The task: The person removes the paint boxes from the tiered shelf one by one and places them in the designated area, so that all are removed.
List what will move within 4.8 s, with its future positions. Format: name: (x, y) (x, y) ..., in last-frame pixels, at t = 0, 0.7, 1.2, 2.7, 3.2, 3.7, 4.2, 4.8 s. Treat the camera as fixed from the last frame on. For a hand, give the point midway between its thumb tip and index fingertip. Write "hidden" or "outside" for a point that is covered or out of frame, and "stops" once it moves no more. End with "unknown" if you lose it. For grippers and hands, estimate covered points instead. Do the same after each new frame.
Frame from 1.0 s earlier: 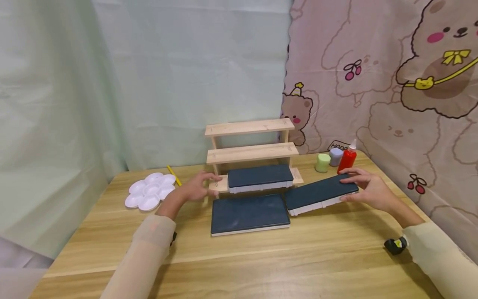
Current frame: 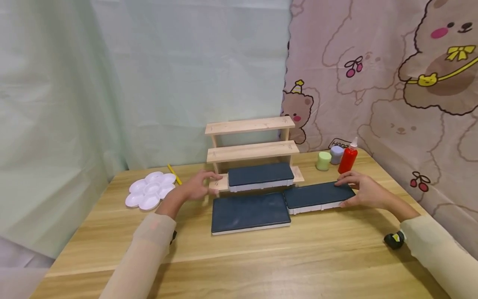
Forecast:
right hand: (330, 196) (329, 199) (329, 189) (295, 175) (280, 175) (273, 176) (269, 178) (266, 179)

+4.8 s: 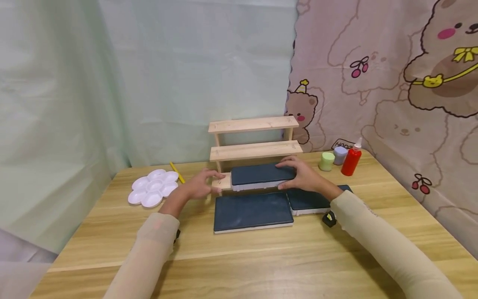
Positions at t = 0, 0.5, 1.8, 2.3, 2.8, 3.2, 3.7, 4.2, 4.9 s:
narrow white paint box with dark teal lid: (264, 176) (264, 176) (263, 179) (264, 184) (264, 193) (262, 201) (262, 207) (261, 217) (258, 227)
right hand: (269, 177) (270, 179) (271, 181) (273, 186) (273, 193) (273, 200) (272, 206) (269, 215) (268, 224)

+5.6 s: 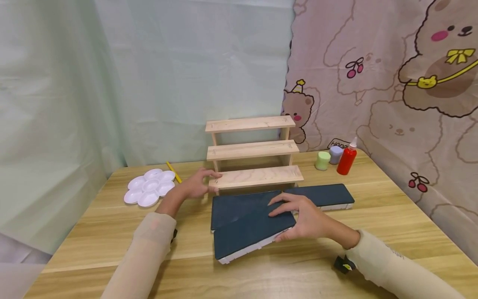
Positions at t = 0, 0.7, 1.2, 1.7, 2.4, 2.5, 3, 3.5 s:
narrow white paint box with dark teal lid: (254, 234) (255, 238) (256, 241) (257, 242) stops
right hand: (264, 229) (263, 234) (266, 237) (267, 239) (268, 247) (269, 247) (269, 248) (268, 242)

